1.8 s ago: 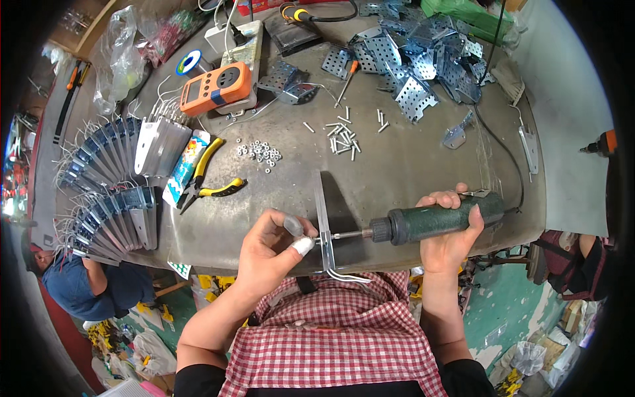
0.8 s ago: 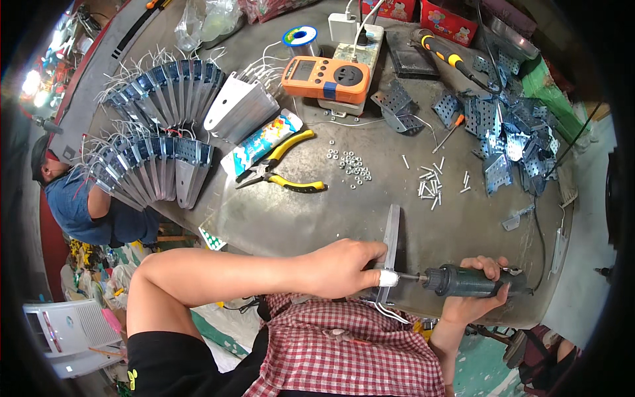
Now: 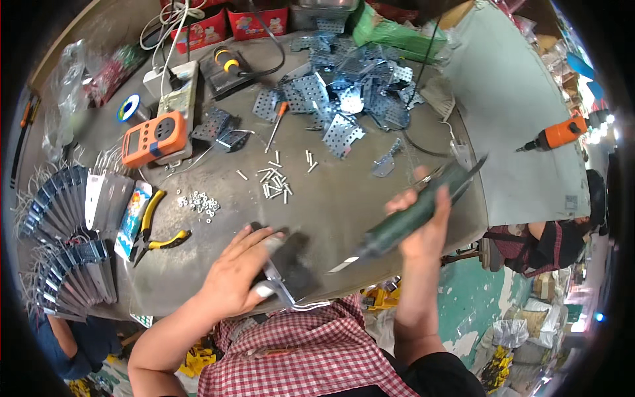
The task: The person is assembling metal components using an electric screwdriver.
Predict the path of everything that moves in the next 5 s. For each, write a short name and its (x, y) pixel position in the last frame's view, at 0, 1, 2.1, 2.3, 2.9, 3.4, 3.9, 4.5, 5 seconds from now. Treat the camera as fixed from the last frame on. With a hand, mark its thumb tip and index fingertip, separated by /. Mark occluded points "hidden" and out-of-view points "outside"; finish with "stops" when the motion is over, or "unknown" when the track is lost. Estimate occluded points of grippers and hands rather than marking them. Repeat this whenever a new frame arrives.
green electric screwdriver: (415, 215) (427, 167) stops
tapered metal plate with white wires: (273, 268) (92, 267) (100, 269) stops
tapered metal plate with white wires: (96, 200) (96, 200) (235, 275) (232, 274) (244, 279) (255, 275) (279, 264) (372, 171) (307, 253)
perforated blue metal bracket: hidden (338, 212) (236, 242) (228, 235) (240, 242) (247, 227) (268, 209) (372, 136) (286, 220)
perforated blue metal bracket: (342, 136) (342, 136) (342, 136) (342, 136) (342, 136) (342, 136) (342, 136) (330, 142) (273, 258)
small silver screw: hidden hidden hidden (255, 242) (246, 246) (238, 250) hidden hidden hidden
left hand: (269, 283)/(273, 243) (107, 262)/(87, 266) (227, 261)/(238, 248) (223, 257)/(236, 246) (235, 261)/(250, 250) (244, 261)/(249, 235) (277, 273)/(273, 226) (303, 166)/(315, 150) (252, 252)/(250, 236)
right hand: (444, 188)/(426, 174) (340, 202)/(337, 193) (292, 189)/(289, 176) (266, 237)/(262, 230) (275, 231)/(284, 214) (249, 252)/(248, 243) (280, 261)/(261, 234) (368, 195)/(393, 154) (316, 271)/(299, 221)

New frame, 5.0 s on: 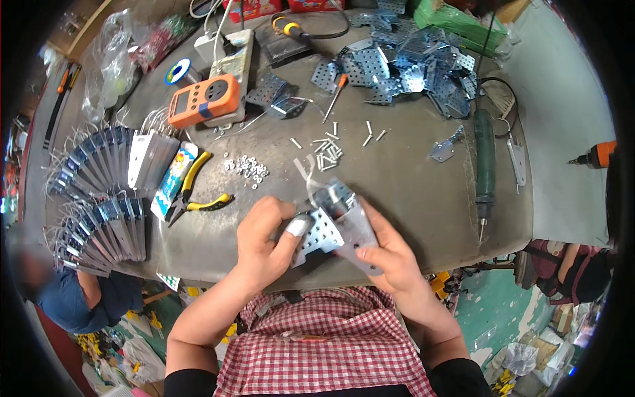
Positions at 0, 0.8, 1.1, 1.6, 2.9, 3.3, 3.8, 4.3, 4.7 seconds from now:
green electric screwdriver: (484, 164) (484, 164) (484, 164) (484, 164) (414, 219) stops
tapered metal plate with white wires: (354, 233) (333, 252) (330, 254) (325, 232) (305, 248) stops
perforated blue metal bracket: (337, 197) hidden hidden (318, 202) (306, 219) stops
perforated blue metal bracket: (319, 233) (314, 225) (308, 228) (307, 205) (297, 220) stops
left hand: (298, 225)/(298, 207) (294, 224)/(296, 200) (291, 223)/(294, 195) (311, 227)/(308, 226) (292, 247)/(288, 242) (252, 206)/(255, 192) (284, 247)/(272, 236) (283, 252)/(272, 241) (286, 247)/(280, 239)
right hand: (362, 252)/(350, 199) (341, 269)/(324, 216) (341, 271)/(323, 219) (347, 245)/(346, 205) (457, 206)/(440, 181) unknown

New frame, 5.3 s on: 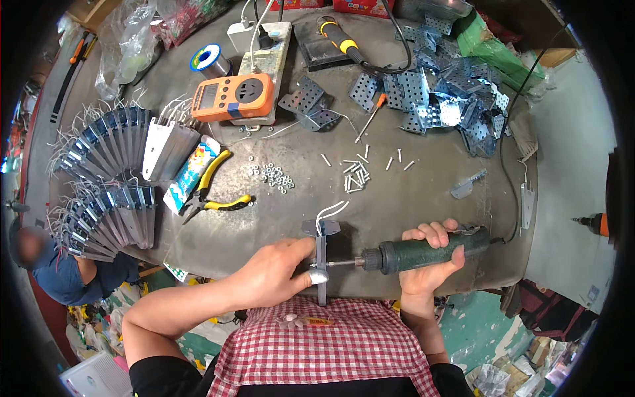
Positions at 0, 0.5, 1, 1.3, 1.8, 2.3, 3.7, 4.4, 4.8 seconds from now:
tapered metal plate with white wires: (321, 264) (319, 269) (313, 269) (310, 269) (311, 269) (313, 265) (325, 246) stops
perforated blue metal bracket: (325, 236) (324, 241) (316, 240) (312, 240) (312, 239) (314, 236) (327, 282) (330, 282) (325, 279)
perforated blue metal bracket: (316, 237) (314, 241) (301, 246) (299, 246) (298, 245) (302, 241) (319, 283) stops
left hand: (313, 278)/(307, 257) (311, 282)/(310, 263) (313, 284)/(296, 252) (309, 283)/(296, 249) (309, 280)/(300, 250) (310, 276)/(303, 248) (310, 271)/(298, 258) (330, 300)/(333, 255) (317, 272)/(309, 240)
right hand: (461, 249)/(454, 225) (468, 255)/(459, 228) (460, 243)/(452, 214) (451, 243)/(444, 217) (449, 240)/(442, 216) (449, 241)/(442, 220) (464, 253)/(455, 230) stops

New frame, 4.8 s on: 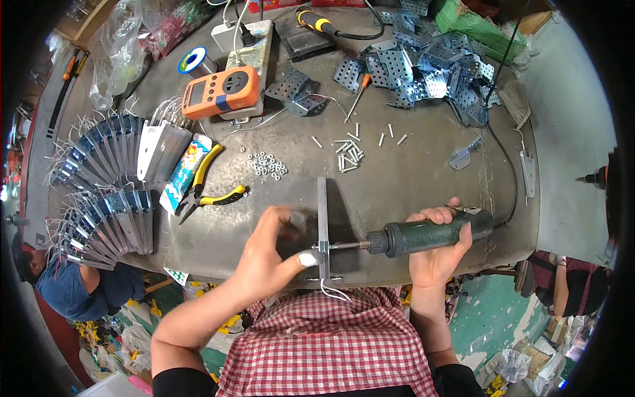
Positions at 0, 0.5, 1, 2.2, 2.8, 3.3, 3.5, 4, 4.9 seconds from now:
green electric screwdriver: (431, 234) (433, 237) (437, 234) (502, 160) (506, 168) stops
tapered metal plate with white wires: (323, 228) (321, 229) (318, 228) (233, 229) (129, 220) (142, 221) stops
tapered metal plate with white wires: (149, 151) (149, 151) (149, 151) (149, 151) (149, 151) (162, 147) (288, 251) (271, 233) (287, 242)
perforated blue metal bracket: (320, 267) (316, 270) (316, 269) (222, 195) (124, 203) (140, 200) stops
perforated blue metal bracket: hidden hidden hidden hidden (412, 161) (375, 223) (324, 235) (268, 196) (285, 200)
left hand: (319, 256)/(307, 224) (328, 254)/(315, 246) (330, 249)/(313, 253) (213, 218)/(212, 201) (146, 225)/(120, 228) (168, 152)/(151, 130) (267, 229)/(280, 206) (258, 210)/(274, 200) (283, 222)/(297, 209)
right hand: (472, 226)/(458, 202) (476, 230)/(464, 206) (482, 233)/(469, 207) (505, 139)/(523, 124) (425, 167)/(423, 151) (393, 212)/(394, 206) (347, 226)/(349, 218) (321, 149)/(317, 138) (329, 207)/(336, 191)

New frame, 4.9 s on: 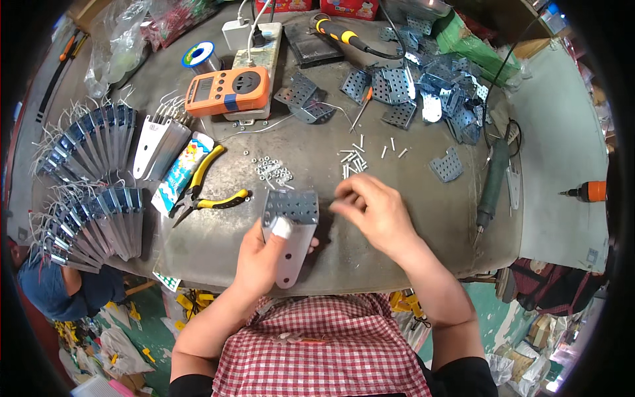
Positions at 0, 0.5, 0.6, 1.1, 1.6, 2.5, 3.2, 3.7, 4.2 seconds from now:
green electric screwdriver: (492, 184) (492, 184) (492, 184) (492, 184) (492, 184) (492, 184) (497, 170) (451, 222) (432, 236)
tapered metal plate with white wires: (291, 248) (307, 252) (315, 252) (401, 168) (439, 174) (358, 248) (336, 240) (329, 254) (331, 257)
perforated blue metal bracket: (291, 206) (303, 204) (315, 200) (396, 135) (439, 135) hidden (330, 210) (331, 224) (334, 225)
perforated blue metal bracket: (399, 115) (399, 115) (399, 115) (399, 115) (354, 194) (340, 217) (325, 213) (324, 223) (327, 225)
small silver screw: (334, 200) (298, 220) (310, 209) hidden hidden hidden hidden hidden hidden
left hand: (289, 229)/(301, 216) (304, 232)/(312, 210) (313, 237)/(320, 212) (415, 199)/(401, 157) (335, 201)/(347, 177) (316, 219)/(324, 189) (329, 240)/(329, 243) (323, 248)/(319, 253) (326, 251)/(322, 254)
right hand: (334, 215)/(340, 199) (310, 220)/(312, 211) (316, 218)/(321, 208) (402, 198)/(426, 155) (438, 182)/(455, 147) (378, 266)/(354, 210) (467, 194)/(482, 170) (474, 227)/(460, 186) (463, 231)/(447, 197)

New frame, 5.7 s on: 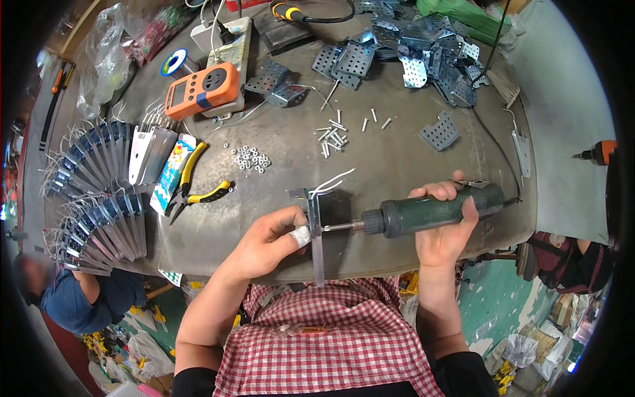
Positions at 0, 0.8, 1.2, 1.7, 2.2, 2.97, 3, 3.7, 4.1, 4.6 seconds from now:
green electric screwdriver: (434, 211) (427, 211) (424, 210) (423, 212) (423, 202) (423, 195) (427, 193) (423, 197) (422, 194) (425, 216)
tapered metal plate with white wires: (316, 241) (315, 238) (313, 242) (315, 244) (319, 247) (314, 248) (313, 249) (310, 248) (309, 237) (318, 225)
perforated blue metal bracket: (317, 206) (316, 205) (314, 207) (315, 212) (320, 213) (313, 218) (312, 217) (308, 218) (313, 204) (331, 260)
perforated blue metal bracket: (309, 206) (306, 207) (303, 208) (306, 213) (309, 215) (304, 222) (302, 222) (297, 223) (297, 209) (323, 262)
left hand: (307, 235)/(304, 238) (234, 210)/(235, 195) (294, 238)/(277, 233) (308, 249)/(292, 234) (313, 255)/(300, 237) (309, 262)/(302, 240) (309, 263)/(301, 239) (306, 256)/(296, 228) (313, 267)/(302, 224) (264, 199)/(261, 183)

